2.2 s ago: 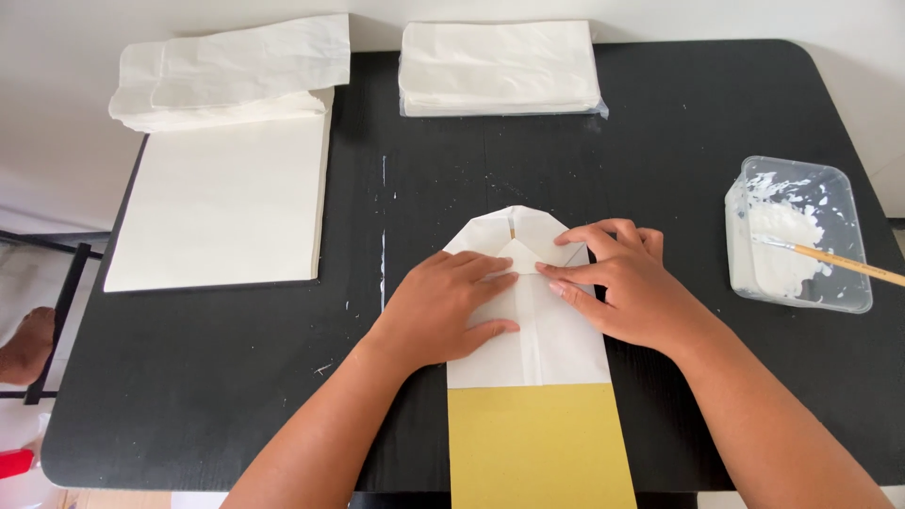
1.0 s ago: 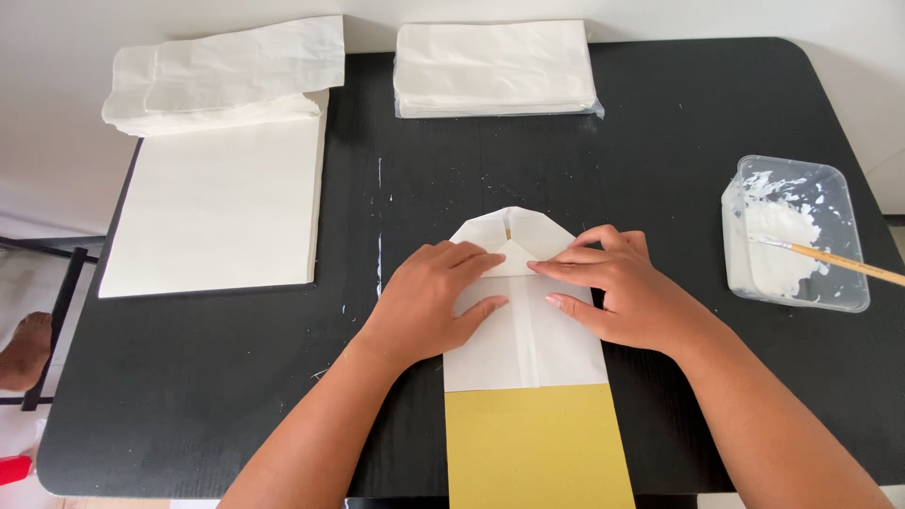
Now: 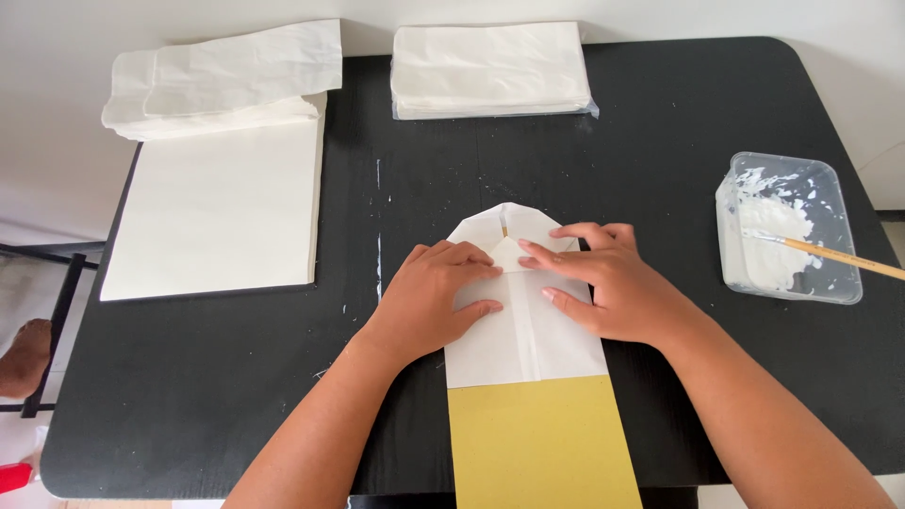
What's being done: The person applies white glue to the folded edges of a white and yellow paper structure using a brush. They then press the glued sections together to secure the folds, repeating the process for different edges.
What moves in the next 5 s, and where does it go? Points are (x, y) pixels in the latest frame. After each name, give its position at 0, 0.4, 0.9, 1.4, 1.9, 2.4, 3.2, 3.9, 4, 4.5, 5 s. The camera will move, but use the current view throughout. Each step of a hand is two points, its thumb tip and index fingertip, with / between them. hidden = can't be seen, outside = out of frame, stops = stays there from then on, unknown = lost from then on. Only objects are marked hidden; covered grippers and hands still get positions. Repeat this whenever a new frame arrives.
wooden glue brush: (840, 256) (840, 256) (840, 256) (840, 256) (840, 256) (840, 256) (840, 256) (840, 256) (840, 256) outside outside
left hand: (493, 306)/(495, 277) (482, 303)/(486, 278) (485, 297)/(490, 256) (492, 296)/(492, 246) (498, 302)/(502, 266) (504, 305)/(507, 268) (498, 309)/(503, 270) (505, 299)/(512, 261) (508, 299)/(515, 261) (511, 308)/(517, 272) (507, 308)/(519, 274)
right hand: (553, 289)/(525, 245) (549, 290)/(525, 250) (546, 287)/(523, 247) (545, 287)/(523, 250) (549, 284)/(528, 247) (533, 288)/(510, 240) (583, 258)/(564, 224) (903, 338)/outside outside outside outside

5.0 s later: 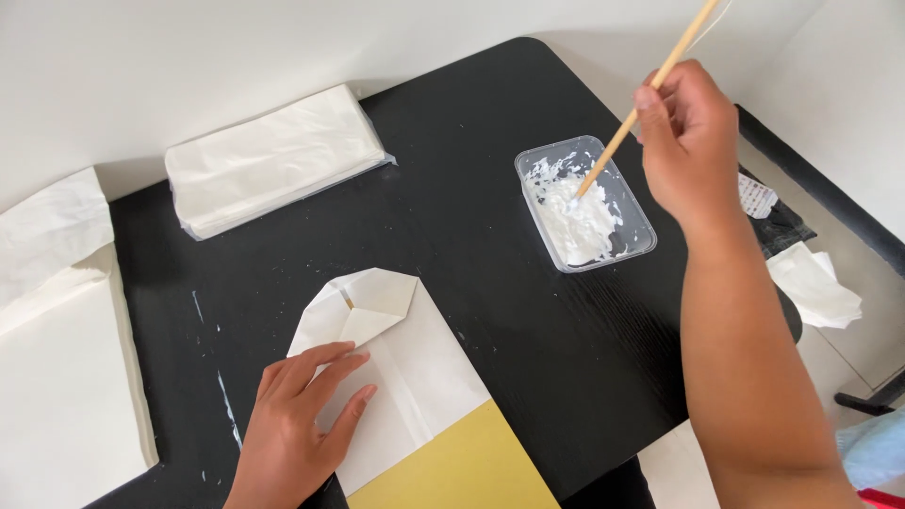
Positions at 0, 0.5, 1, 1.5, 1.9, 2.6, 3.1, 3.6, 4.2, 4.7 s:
wooden glue brush: (648, 99) (701, 96) (712, 95) (722, 93) (604, 140) (361, 185) (341, 222) (337, 231) (330, 241) (334, 240)
left hand: (367, 394)/(365, 355) (372, 392)/(369, 355) (373, 393)/(371, 357) (395, 414)/(373, 341) (412, 412)/(367, 330) (430, 346)/(368, 301) stops
right hand: (651, 84)/(653, 103) (700, 88)/(699, 106) (711, 80)/(714, 97) (751, 71)/(737, 94) (671, 88)/(661, 108) (426, 131)/(427, 125) (374, 207)/(369, 204) (362, 221)/(360, 216) (353, 234)/(356, 226) (357, 231)/(363, 221)

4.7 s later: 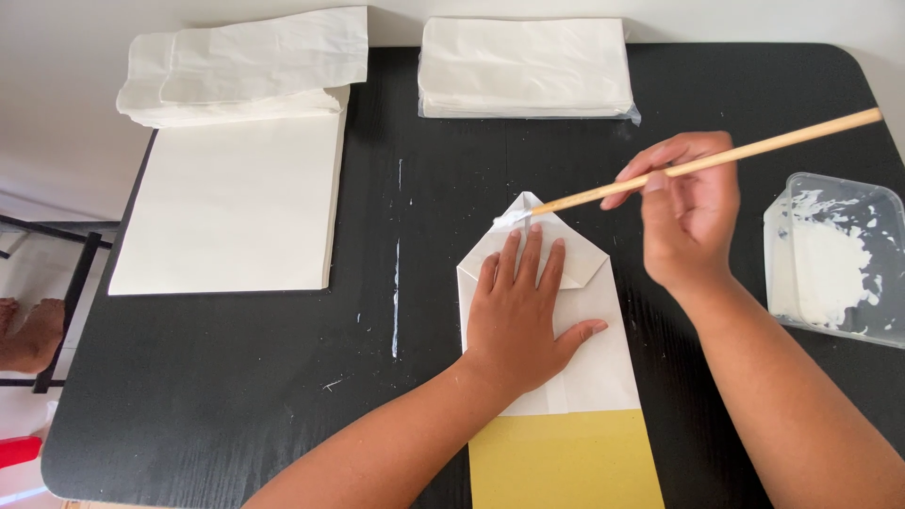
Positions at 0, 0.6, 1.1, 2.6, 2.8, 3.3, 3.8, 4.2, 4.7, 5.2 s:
wooden glue brush: (687, 168) (682, 152) (700, 148) (710, 154) (700, 154) (701, 163) (711, 161) (693, 155) (719, 156) (696, 175)
right hand: (649, 171)/(656, 164) (652, 150)/(660, 145) (667, 146)/(678, 140) (699, 139)/(713, 142) (687, 142)/(700, 144) (695, 162)/(709, 142) (697, 154)/(714, 141) (683, 142)/(700, 142) (697, 144)/(717, 143) (661, 169)/(686, 155)

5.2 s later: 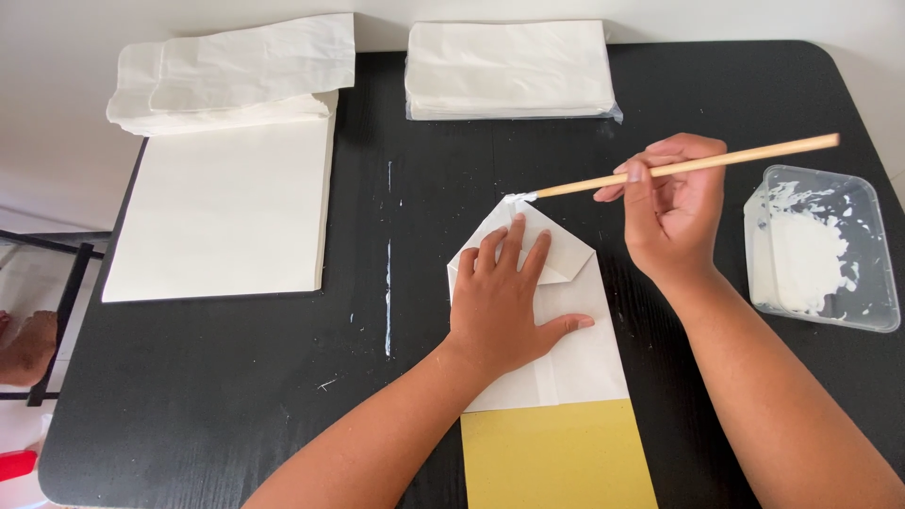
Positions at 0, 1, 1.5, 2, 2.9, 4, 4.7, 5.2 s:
wooden glue brush: (672, 168) (683, 176) (708, 174) (702, 180) (734, 175) (713, 164) (725, 165) (730, 157)
right hand: (639, 164)/(661, 150) (648, 170)/(667, 155) (669, 165)/(691, 155) (662, 174)/(685, 160) (687, 166)/(705, 157) (704, 170)/(724, 137) (717, 170)/(733, 136) (718, 162)/(740, 131)

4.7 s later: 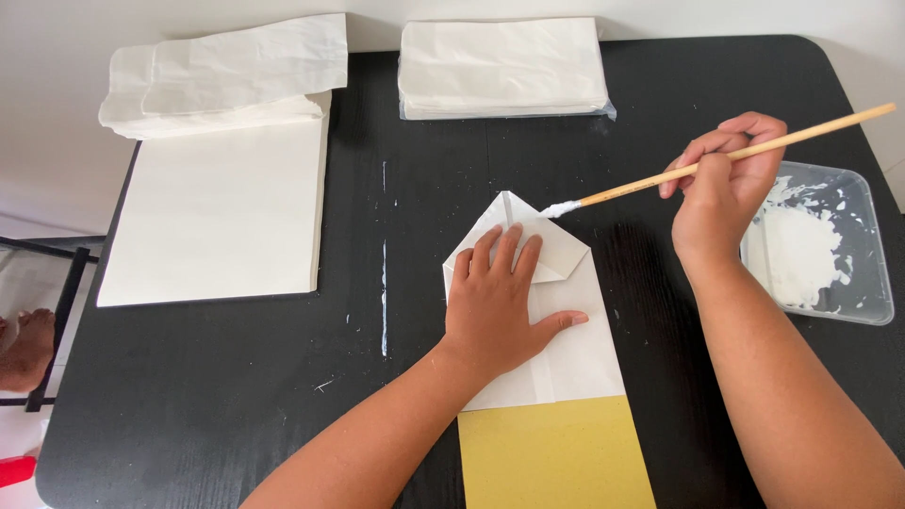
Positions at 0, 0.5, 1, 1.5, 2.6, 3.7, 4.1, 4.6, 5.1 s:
white and yellow folded paper bag: (534, 356) (534, 357) (534, 357) (535, 358) (535, 358) (534, 358) (535, 358) (535, 359) (540, 374)
wooden glue brush: (717, 161) (722, 153) (724, 157) (731, 153) (643, 168) (699, 155) (720, 151) (733, 150) outside
right hand: (709, 166)/(724, 132) (710, 158)/(731, 127) (707, 162)/(723, 128) (716, 159)/(735, 126) (627, 161)/(646, 143) (681, 151)/(700, 128) (698, 153)/(719, 125) (700, 152)/(724, 128) outside

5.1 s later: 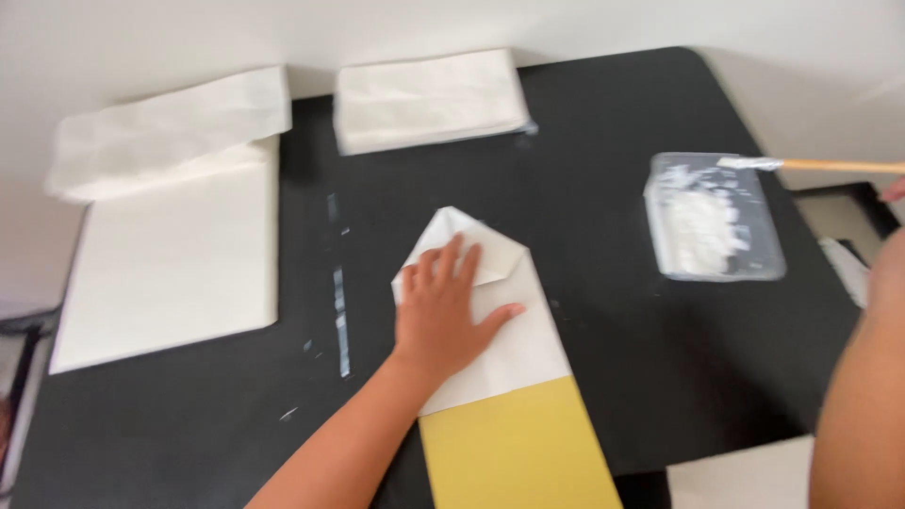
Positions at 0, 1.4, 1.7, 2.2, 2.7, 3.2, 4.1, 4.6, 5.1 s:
wooden glue brush: (863, 167) (745, 257) stops
left hand: (518, 307)/(475, 249) (477, 278)/(444, 237) (450, 275)/(404, 219) (462, 287)/(409, 220) (479, 293)/(437, 203) (474, 295)/(451, 208) (467, 288)/(468, 231) (466, 287)/(472, 252) (470, 279)/(471, 246)

